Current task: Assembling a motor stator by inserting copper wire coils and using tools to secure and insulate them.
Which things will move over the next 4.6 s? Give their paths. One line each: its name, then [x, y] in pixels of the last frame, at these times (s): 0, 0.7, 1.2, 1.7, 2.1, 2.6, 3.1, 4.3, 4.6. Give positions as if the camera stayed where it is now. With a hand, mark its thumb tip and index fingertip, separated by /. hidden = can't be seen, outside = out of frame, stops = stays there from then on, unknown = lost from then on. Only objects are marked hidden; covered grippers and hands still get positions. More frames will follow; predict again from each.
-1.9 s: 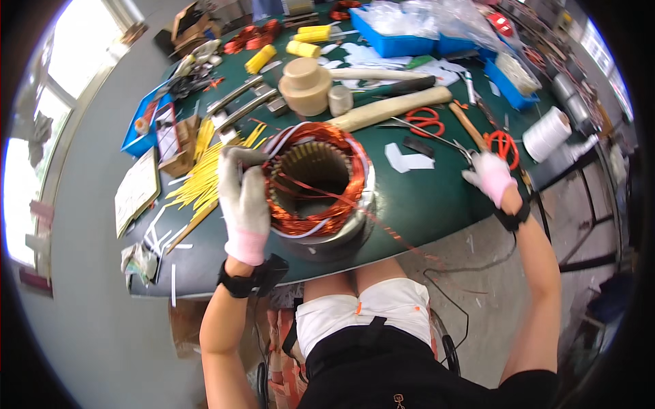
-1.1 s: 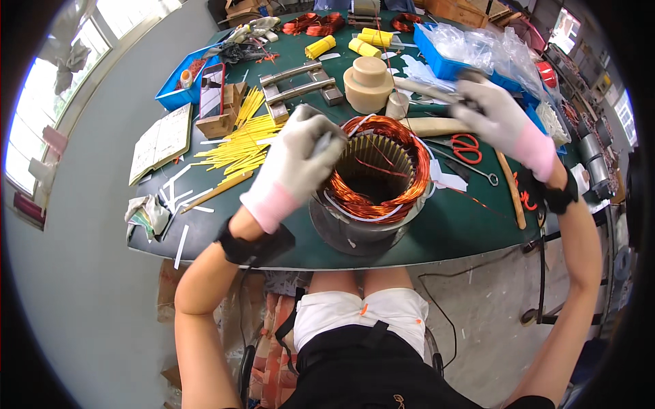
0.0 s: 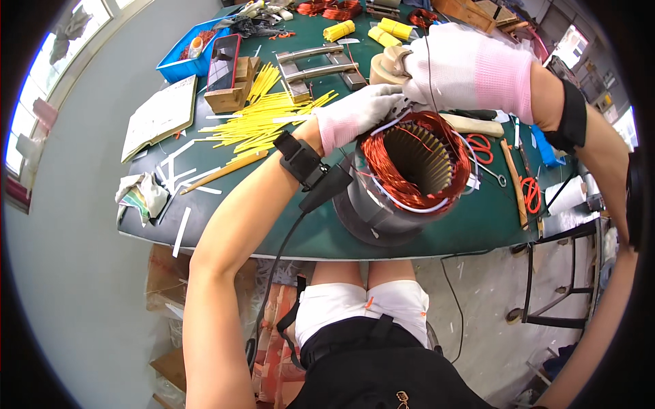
white insulation paper piece: hidden hidden hidden hidden hidden [296, 182] [289, 195] [432, 267] [204, 204]
left hand: [406, 101]/[413, 109] [378, 105]/[381, 103] [375, 94]/[379, 93] [363, 85]/[360, 92] [359, 117]/[365, 110] [270, 152]/[294, 124] [280, 175]/[301, 152] [429, 268]/[430, 245] [221, 211]/[222, 198]
right hand: [428, 87]/[436, 81] [422, 120]/[417, 100] [405, 109]/[407, 104] [419, 107]/[412, 106] [426, 133]/[420, 101] [518, 94]/[508, 88] [406, 190]/[408, 166] [432, 141]/[435, 157] [407, 184]/[421, 170]

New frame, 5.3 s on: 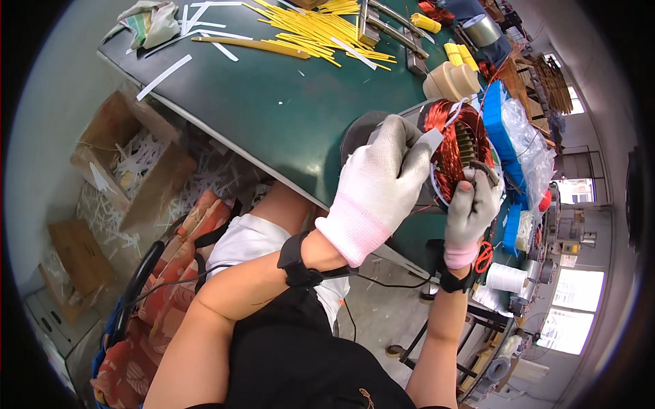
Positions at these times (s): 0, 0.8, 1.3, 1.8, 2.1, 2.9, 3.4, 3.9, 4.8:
motor stator with copper coils: [440, 153] [422, 156] [403, 145] [413, 150] [418, 155] [412, 154] [407, 142] [411, 146] [420, 158]
white insulation paper piece: [430, 141] [401, 107] [419, 76] [425, 81] [428, 84] [435, 85] hidden hidden hidden
left hand: [415, 148]/[411, 146] [400, 88]/[385, 91] [421, 73]/[408, 73] [427, 71]/[415, 70] [429, 75]/[422, 73] [426, 74]/[418, 72] [423, 69]/[426, 67] [434, 83]/[431, 77] [451, 91]/[441, 90]
right hand: [455, 179]/[460, 175] [466, 110]/[458, 101] [462, 101]/[452, 99] [463, 116]/[455, 100] [468, 120]/[456, 108] [464, 93]/[447, 76] [465, 98]/[452, 81] [464, 103]/[456, 88] [487, 77]/[468, 78]

